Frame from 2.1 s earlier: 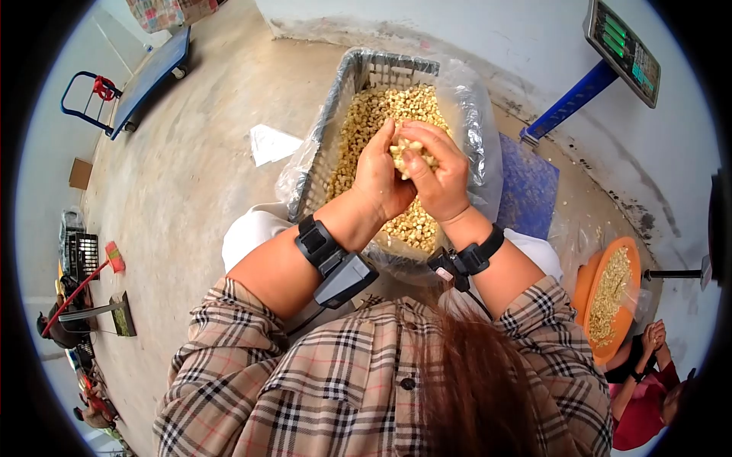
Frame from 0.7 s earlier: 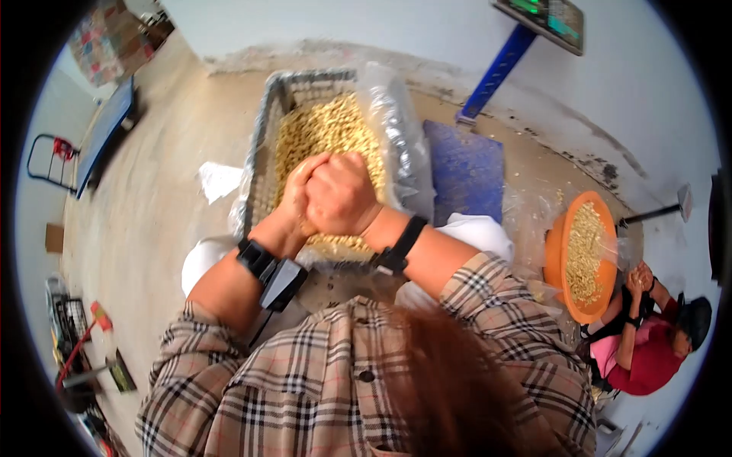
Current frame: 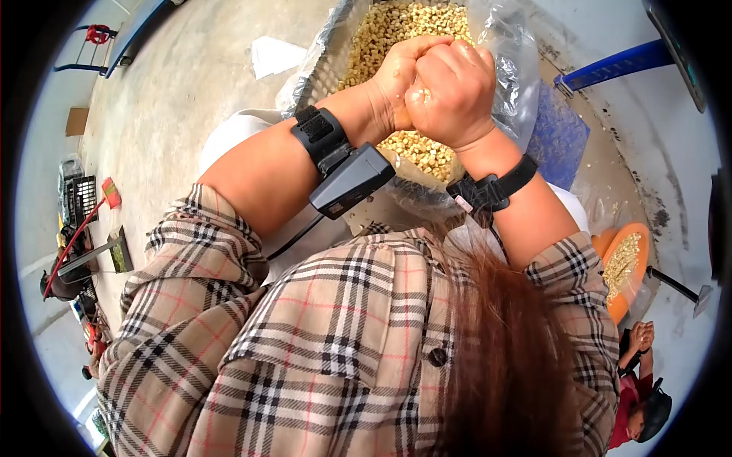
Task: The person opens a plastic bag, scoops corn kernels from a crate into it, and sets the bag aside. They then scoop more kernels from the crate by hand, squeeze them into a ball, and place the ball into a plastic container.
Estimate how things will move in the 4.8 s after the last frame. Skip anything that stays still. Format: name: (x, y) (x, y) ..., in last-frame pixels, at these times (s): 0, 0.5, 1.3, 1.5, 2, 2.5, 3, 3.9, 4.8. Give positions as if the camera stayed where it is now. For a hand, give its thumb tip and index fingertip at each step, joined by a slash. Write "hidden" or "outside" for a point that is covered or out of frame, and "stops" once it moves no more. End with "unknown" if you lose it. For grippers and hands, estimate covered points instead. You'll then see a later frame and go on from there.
handful of yellow kernels: (432, 89) (432, 88) (431, 90) (429, 91) (429, 85) (419, 74) (417, 65) (407, 53) (476, 107)
left hand: (444, 38)/(461, 50) (443, 33)/(459, 52) (442, 41)/(458, 59) (441, 42)/(456, 59) (435, 30)/(452, 45) (408, 26)/(445, 43) (398, 38)/(426, 39) (388, 17)/(411, 24) (484, 77)/(481, 48)
right hand: (421, 79)/(431, 81) (423, 80)/(429, 81) (423, 84)/(431, 86) (421, 82)/(429, 85) (417, 75)/(425, 76) (404, 75)/(412, 56) (467, 11)/(441, 9) (455, 46)/(440, 35) (503, 98)/(480, 85)

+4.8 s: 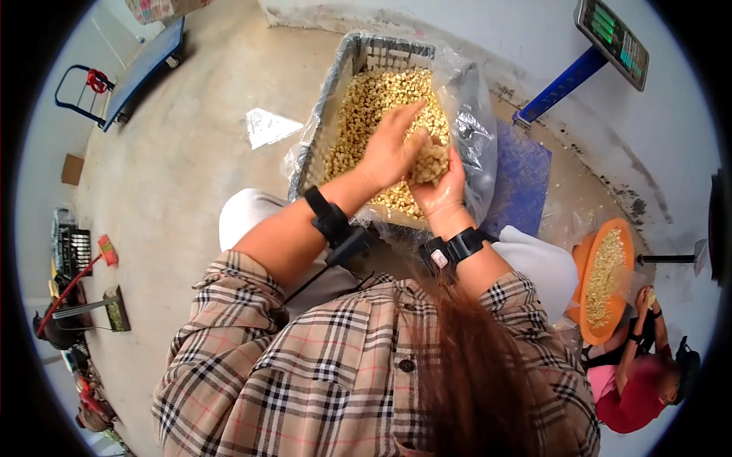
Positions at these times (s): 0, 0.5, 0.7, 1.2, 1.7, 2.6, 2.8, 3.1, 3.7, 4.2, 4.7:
handful of yellow kernels: (428, 160) (488, 164) (513, 161) (608, 196) (617, 228) (595, 216) (585, 216) (573, 216) (532, 222) (511, 217) (518, 204)
small clear plastic bag: hidden hidden hidden (512, 152) (485, 150) (554, 211) (549, 214) (557, 216) (545, 206) (526, 201) (518, 199)
left hand: (428, 134)/(424, 108) (388, 157)/(386, 144) (382, 153)/(380, 142) (508, 182)/(511, 172) (478, 189)/(473, 180) (562, 199)/(570, 181) (556, 211)/(569, 182) (556, 217)/(569, 181) (544, 208)/(549, 166) (524, 199)/(518, 168) (506, 184)/(511, 175)
right hand: (452, 146)/(431, 139) (514, 152)/(501, 141) (541, 153)/(527, 139) (633, 200)/(626, 179) (637, 235)/(634, 214) (616, 217)/(609, 200) (607, 213)/(597, 198) (605, 209)/(593, 196) (570, 199)/(564, 190) (531, 219)/(528, 205) (537, 211)/(533, 208)

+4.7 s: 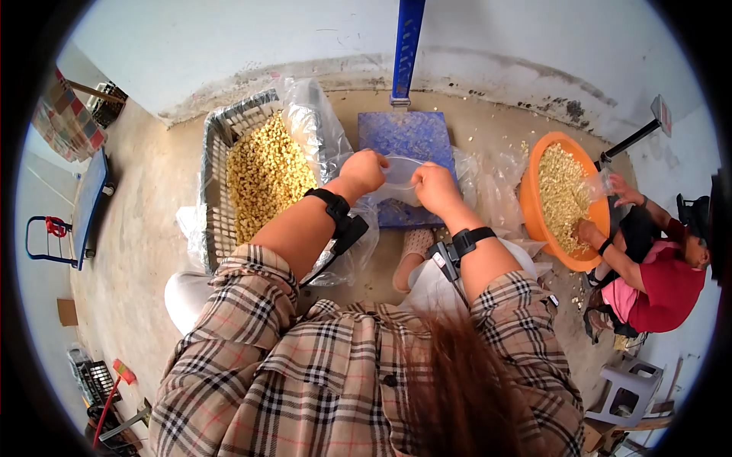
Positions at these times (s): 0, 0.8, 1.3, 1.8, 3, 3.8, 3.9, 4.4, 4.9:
handful of yellow kernels: (403, 185) (408, 162) (410, 150) (407, 162) (406, 146) (401, 145) (401, 147) (394, 152) (387, 156)
small clear plastic bag: (397, 181) (409, 155) (411, 133) (409, 159) (411, 140) (406, 138) (406, 137) (388, 149) (388, 149)
left hand: (378, 174)/(384, 162) (389, 159)/(396, 130) (391, 147)/(400, 135) (385, 161)/(393, 153) (391, 137)/(406, 117) (391, 133)/(395, 117) (378, 129)/(384, 113) (333, 167)/(335, 149) (283, 190)/(284, 175)
right hand: (421, 182)/(415, 181) (430, 166)/(425, 163) (434, 145)/(429, 145) (435, 159)/(430, 158) (433, 154)/(425, 152) (433, 134)/(429, 133) (434, 129)/(431, 126) (415, 118)/(412, 119) (387, 106)/(387, 106)

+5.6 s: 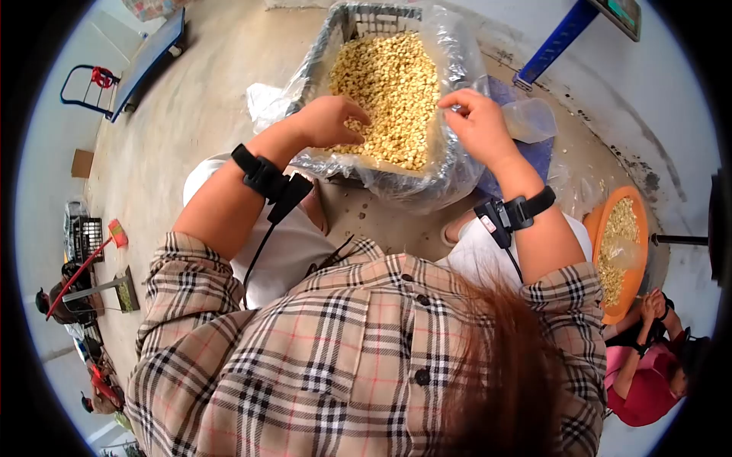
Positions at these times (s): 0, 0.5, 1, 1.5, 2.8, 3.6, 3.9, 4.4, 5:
handful of yellow kernels: hidden hidden hidden hidden hidden hidden hidden (386, 175) (389, 101)
left hand: (356, 141)/(364, 124) (359, 177)/(365, 163) (355, 227)/(361, 222) (356, 227)/(364, 215) (428, 92)/(425, 93) (385, 134)/(388, 124) (382, 158)/(376, 164) (381, 175)/(373, 186) (376, 74)/(393, 84)
right hand: (449, 112)/(443, 105) (413, 139)/(410, 133) (420, 140)/(418, 134) (437, 132)/(434, 127) (411, 102)/(406, 102) (400, 132)/(397, 122) (401, 160)/(402, 163) (392, 172)/(399, 182) (385, 80)/(387, 76)

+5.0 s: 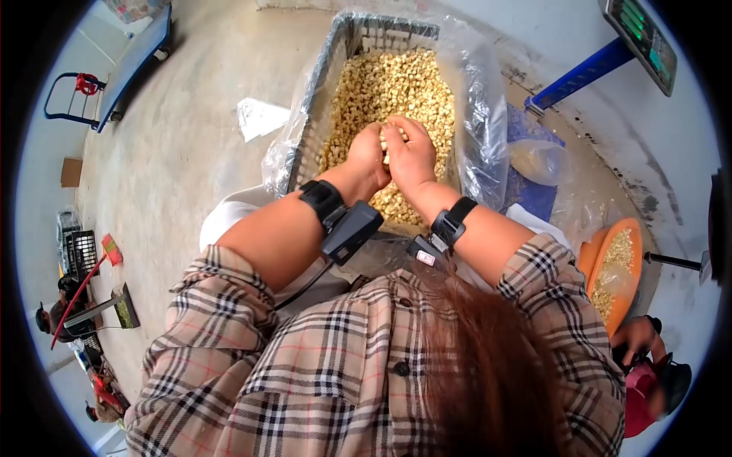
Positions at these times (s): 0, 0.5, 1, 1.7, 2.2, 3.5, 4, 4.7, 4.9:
handful of yellow kernels: (390, 144) (384, 141) (386, 155) (387, 140) (383, 127) (388, 137) (381, 153) stops
left hand: (380, 120)/(394, 128) (375, 100)/(401, 109) (392, 118)/(405, 120) (382, 112)/(405, 110) (373, 105)/(401, 99) (368, 90)/(405, 95) (388, 109)/(407, 117) (389, 115)/(401, 122) (384, 113)/(398, 120)
right hand: (386, 129)/(389, 123) (374, 139)/(375, 124) (374, 147)/(377, 133) (377, 139)/(374, 118) (368, 137)/(375, 90) (370, 136)/(374, 109) (370, 155)/(371, 139) stops

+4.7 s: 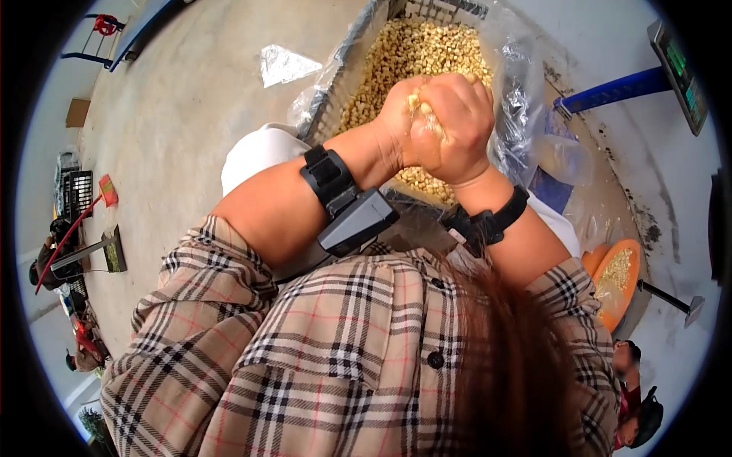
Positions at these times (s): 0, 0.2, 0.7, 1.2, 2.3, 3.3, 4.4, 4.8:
handful of yellow kernels: (427, 117) (426, 117) (429, 112) (431, 84) (443, 98) (441, 115) (444, 108) (457, 114)
left hand: (436, 80)/(449, 89) (432, 76)/(448, 86) (434, 79)/(445, 83) (416, 55)/(447, 61) (429, 47)/(465, 60) (430, 51)/(474, 65) (425, 39)/(475, 63) (423, 54)/(481, 92)
right hand: (418, 115)/(426, 95) (420, 113)/(423, 95) (421, 110)/(425, 93) (432, 88)/(451, 46) (421, 91)/(430, 55) (408, 122)/(411, 88) (431, 108)/(434, 92) (443, 110)/(446, 99)

